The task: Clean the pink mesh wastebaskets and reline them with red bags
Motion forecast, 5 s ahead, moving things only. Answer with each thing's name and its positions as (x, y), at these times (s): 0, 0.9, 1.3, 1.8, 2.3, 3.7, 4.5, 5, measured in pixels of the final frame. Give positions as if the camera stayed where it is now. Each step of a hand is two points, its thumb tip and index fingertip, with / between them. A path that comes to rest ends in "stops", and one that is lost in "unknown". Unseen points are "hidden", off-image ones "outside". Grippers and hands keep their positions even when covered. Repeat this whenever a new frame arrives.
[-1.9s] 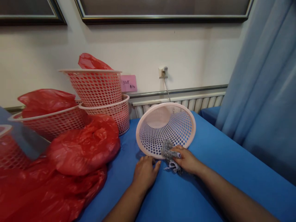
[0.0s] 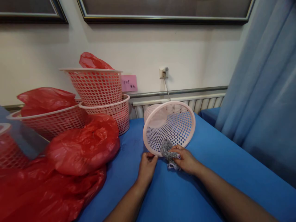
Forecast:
pink mesh wastebasket: (168, 128) (165, 130) (167, 130) (168, 133) (167, 135) (167, 127) (163, 135) (160, 128)
grey knitted cloth: (169, 153) (169, 154) (173, 146) (170, 154) (181, 142) (145, 146) (189, 128) (177, 167)
left hand: (160, 154)/(156, 156) (155, 153)/(152, 152) (157, 153)/(157, 155) (151, 152)/(151, 159) (150, 153)/(149, 162) unknown
right hand: (173, 160)/(165, 155) (171, 159)/(165, 155) (181, 153)/(173, 147) (180, 159)/(169, 156) (188, 146)/(182, 143) (149, 159)/(137, 154) (192, 119)/(192, 111) (175, 151)/(171, 158)

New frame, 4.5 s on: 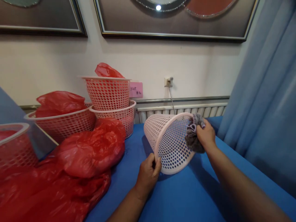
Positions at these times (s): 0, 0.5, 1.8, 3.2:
pink mesh wastebasket: (169, 141) (167, 134) (165, 133) (176, 139)
grey knitted cloth: (194, 134) (183, 173) (196, 164) (172, 176)
left hand: (160, 158)/(157, 168) (157, 154)/(157, 160) (150, 149)/(150, 146) (161, 163)/(160, 156)
right hand: (197, 127)/(197, 119) (180, 157)/(176, 164) (189, 166)/(181, 163) (178, 185)/(177, 186)

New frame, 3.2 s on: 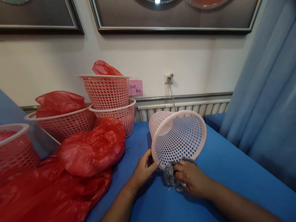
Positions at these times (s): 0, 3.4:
grey knitted cloth: (173, 174) (162, 174)
left hand: (161, 162)/(160, 155) (153, 157)/(162, 163)

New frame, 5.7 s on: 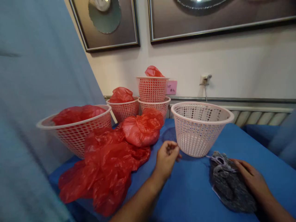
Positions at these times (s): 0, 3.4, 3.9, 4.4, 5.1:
pink mesh wastebasket: (200, 128) (200, 128) (193, 127) (196, 128) (196, 128)
grey knitted cloth: (230, 184) (232, 165) stops
red plastic bag: (105, 170) (151, 143) (190, 119) (211, 106) (201, 103)
right hand: (235, 163)/(232, 162) (232, 133)/(218, 130) (219, 105)/(221, 103) (214, 101)/(215, 101) (243, 110)/(242, 108)

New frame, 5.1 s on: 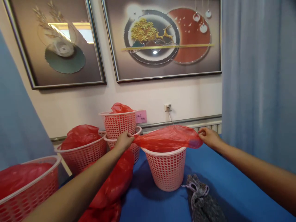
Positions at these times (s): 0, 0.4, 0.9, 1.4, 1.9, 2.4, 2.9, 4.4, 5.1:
left hand: (136, 134)/(134, 136) (148, 148)/(146, 150) (148, 148)/(143, 151) (152, 140)/(150, 141) (156, 130)/(154, 130) (144, 129)/(142, 127) (159, 138)/(163, 139) (150, 130)/(149, 132) unknown
right hand: (198, 136)/(198, 134) (183, 126)/(178, 115) (176, 129)/(177, 125) (187, 133)/(181, 132) (178, 145)/(168, 136) (178, 135)/(185, 143) (173, 131)/(175, 131) (192, 141)/(198, 148) (191, 139)/(192, 141)

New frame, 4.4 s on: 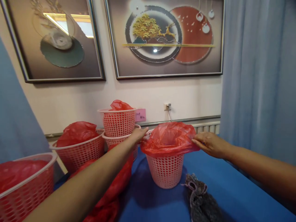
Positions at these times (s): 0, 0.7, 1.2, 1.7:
right hand: (193, 139)/(198, 147) (190, 138)/(192, 140) (184, 134)/(181, 129) (188, 135)/(187, 131)

